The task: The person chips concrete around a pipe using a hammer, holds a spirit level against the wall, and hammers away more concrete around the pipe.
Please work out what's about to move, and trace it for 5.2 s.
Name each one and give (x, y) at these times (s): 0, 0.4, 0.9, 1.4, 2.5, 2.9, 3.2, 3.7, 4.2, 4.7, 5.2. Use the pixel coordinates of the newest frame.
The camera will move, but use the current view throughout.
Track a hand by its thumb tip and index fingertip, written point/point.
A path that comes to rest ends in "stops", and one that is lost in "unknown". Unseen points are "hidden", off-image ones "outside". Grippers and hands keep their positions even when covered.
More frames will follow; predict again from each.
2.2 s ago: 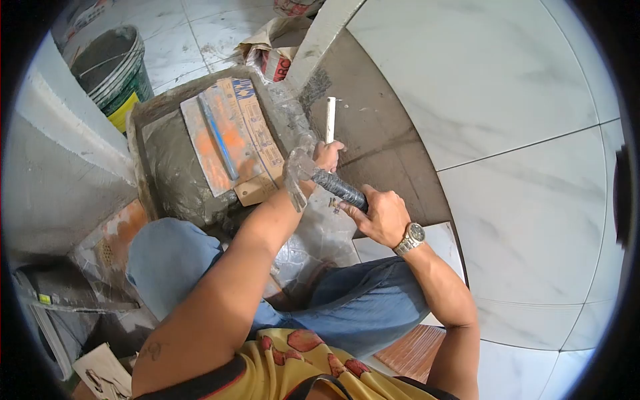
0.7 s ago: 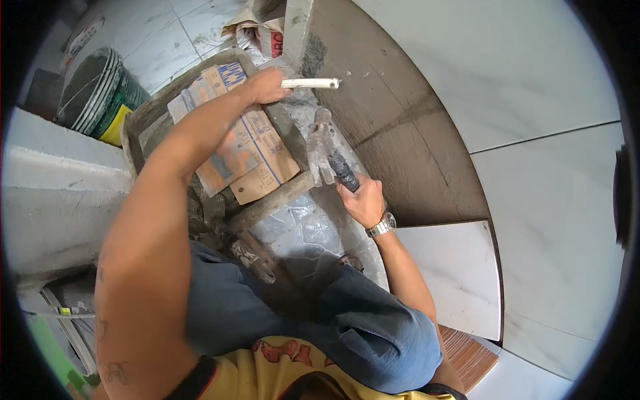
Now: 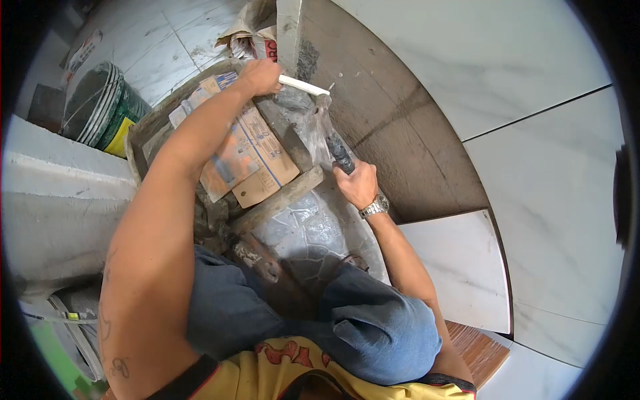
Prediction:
claw hammer with black taped handle: (334, 145) (320, 136) (292, 176) (323, 126) (302, 186) (309, 180) (309, 159) (320, 164) (335, 132) (329, 128) (323, 143)
right hand: (336, 167)/(344, 167) (333, 162)/(344, 159) (318, 174)/(324, 168) (340, 159)/(351, 159) (335, 173)/(346, 164) (334, 168)/(343, 164) (332, 167)/(339, 159) (341, 161)/(348, 156) (347, 155)/(353, 151) (342, 153)/(351, 154) (332, 159)/(340, 156)

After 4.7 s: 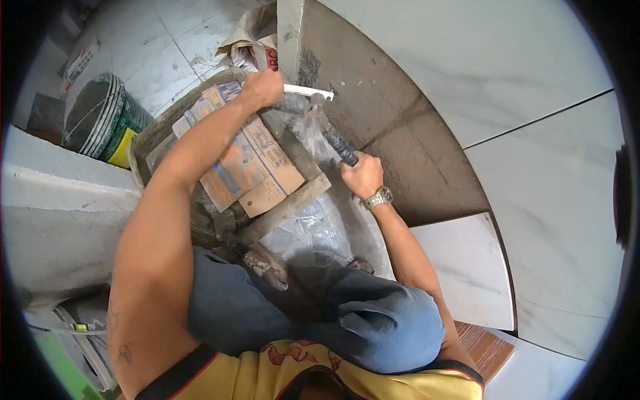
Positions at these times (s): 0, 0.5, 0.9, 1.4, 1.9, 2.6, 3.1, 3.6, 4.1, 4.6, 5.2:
claw hammer with black taped handle: (333, 137) (328, 152) (316, 160) (346, 170) (345, 163) (328, 149) (340, 152) (324, 156) (320, 157) (320, 154) (321, 144)
right hand: (347, 162)/(355, 162) (337, 167)/(345, 164) (333, 169)/(342, 167) (348, 165)/(354, 160) (346, 161)/(352, 160) (338, 166)/(347, 167) (341, 171)/(348, 171) (336, 168)/(342, 170) (340, 167)/(348, 167) (338, 167)/(345, 166) (336, 165)/(341, 160)

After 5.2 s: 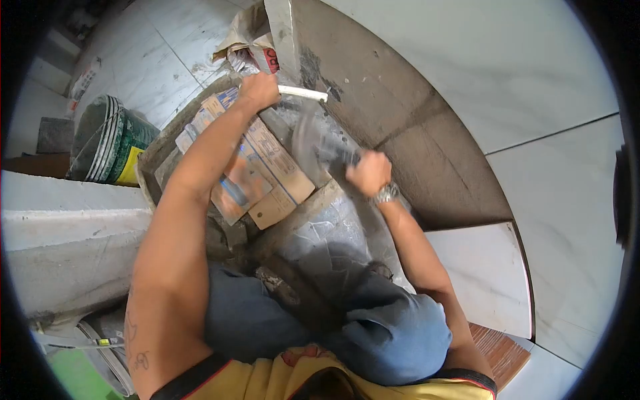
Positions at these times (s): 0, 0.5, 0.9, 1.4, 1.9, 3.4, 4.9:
claw hammer with black taped handle: (329, 148) (328, 144) (336, 143) (338, 146) (337, 162) (329, 138) (334, 132)
right hand: (347, 170)/(352, 164) (349, 167)/(359, 164) (348, 164)/(358, 165) (347, 166)/(355, 166) (351, 174)/(361, 178) (348, 162)/(357, 160) (344, 164)/(350, 157)

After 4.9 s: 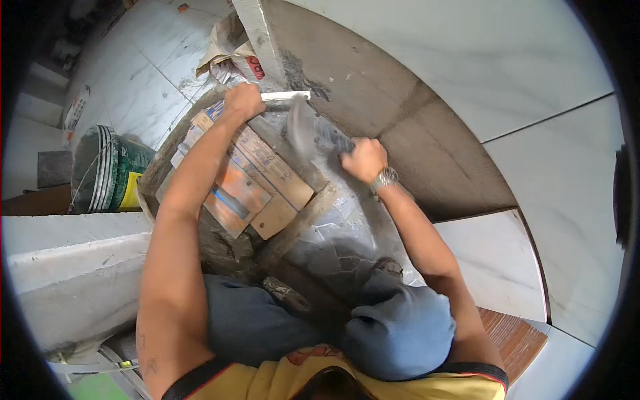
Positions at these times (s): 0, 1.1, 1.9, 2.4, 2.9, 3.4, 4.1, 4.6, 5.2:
claw hammer with black taped handle: (325, 134) (286, 168) (295, 149) (291, 163) (313, 170) (321, 129) (316, 176) (296, 160) (308, 123)
right hand: (339, 165)/(345, 158) (323, 174)/(332, 166) (329, 170)/(335, 164) (328, 176)/(333, 166) (335, 163)/(340, 154) (341, 154)/(347, 151) (332, 163)/(335, 152) (331, 177)/(337, 171) (331, 151)/(343, 149)

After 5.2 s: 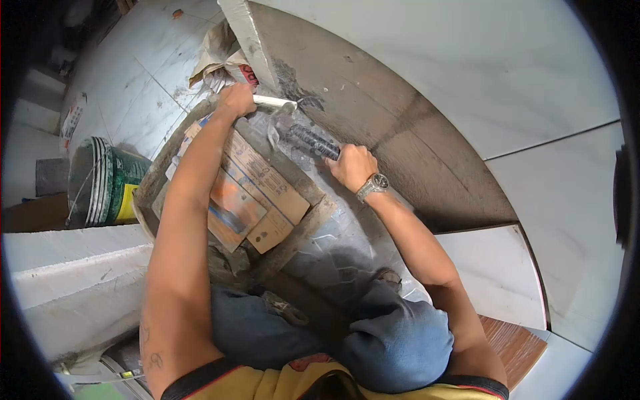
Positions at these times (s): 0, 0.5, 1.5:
claw hammer with black taped handle: (302, 135) (299, 134) (241, 175)
right hand: (326, 164)/(339, 161) (324, 165)/(336, 159) (296, 179)/(307, 173)

